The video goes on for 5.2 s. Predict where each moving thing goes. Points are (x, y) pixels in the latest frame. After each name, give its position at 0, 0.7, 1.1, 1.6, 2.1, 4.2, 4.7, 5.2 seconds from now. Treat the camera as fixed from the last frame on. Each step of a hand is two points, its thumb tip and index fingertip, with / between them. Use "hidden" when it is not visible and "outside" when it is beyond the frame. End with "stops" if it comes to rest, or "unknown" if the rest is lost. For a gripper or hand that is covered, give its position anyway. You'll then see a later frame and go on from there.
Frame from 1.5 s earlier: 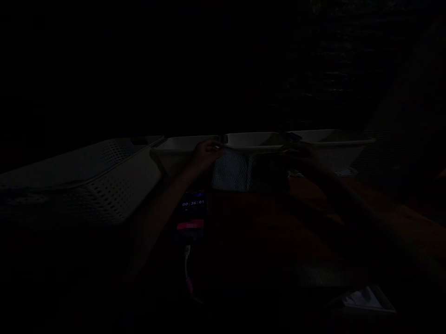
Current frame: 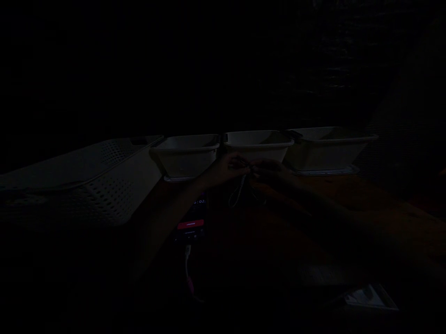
blue-gray patterned cloth: (247, 188) (246, 189) (247, 178) (243, 180) (239, 181) (243, 190) stops
left hand: (249, 170)/(248, 163) (247, 170)/(248, 161) (235, 154)/(237, 158) (237, 160)/(238, 163) (235, 158)/(236, 159) (234, 179)/(237, 173) (229, 206)/(238, 196) (231, 209)/(237, 196)
right hand: (256, 170)/(252, 166) (256, 171)/(254, 166) (266, 160)/(264, 158) (263, 167)/(261, 162) (261, 168)/(258, 163) unknown

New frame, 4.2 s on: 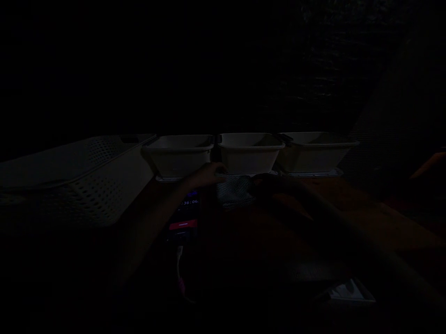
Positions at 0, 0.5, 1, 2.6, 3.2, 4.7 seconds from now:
left hand: (227, 180)/(230, 173) (222, 206)/(230, 196) (223, 209)/(230, 197) (223, 199)/(226, 193) (225, 212)/(229, 202) (221, 206)/(225, 200)

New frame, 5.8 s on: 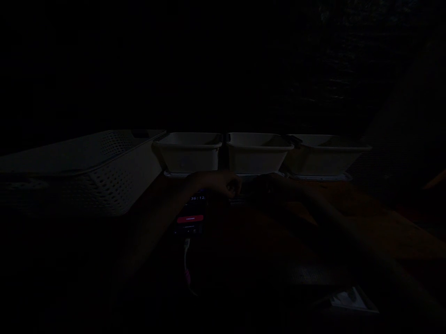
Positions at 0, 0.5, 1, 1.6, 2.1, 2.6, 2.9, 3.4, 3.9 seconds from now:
left hand: (232, 198)/(238, 197) (236, 203)/(240, 199) (232, 194)/(238, 192) (234, 202)/(239, 194) (234, 207)/(236, 203) (232, 205)/(233, 204) (230, 204)/(231, 203) (233, 201)/(236, 195) (231, 200)/(235, 199)
right hand: (264, 197)/(257, 191) (267, 192)/(263, 192) (266, 193)/(260, 190) (269, 194)/(265, 193) (270, 196)/(264, 195) (269, 197)/(266, 194) (269, 197)/(267, 193) (273, 195)/(269, 195) (270, 196)/(265, 193)

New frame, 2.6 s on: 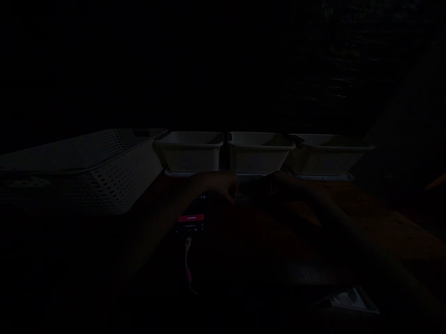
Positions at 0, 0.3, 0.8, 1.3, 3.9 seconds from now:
left hand: (233, 204)/(233, 203) (231, 203)/(232, 202) (233, 200)/(237, 194) (231, 199)/(235, 198) (222, 199)/(230, 192)
right hand: (270, 196)/(267, 193) (270, 196)/(268, 192) (274, 194)/(270, 194) (271, 196)/(266, 193) (255, 203)/(251, 195)

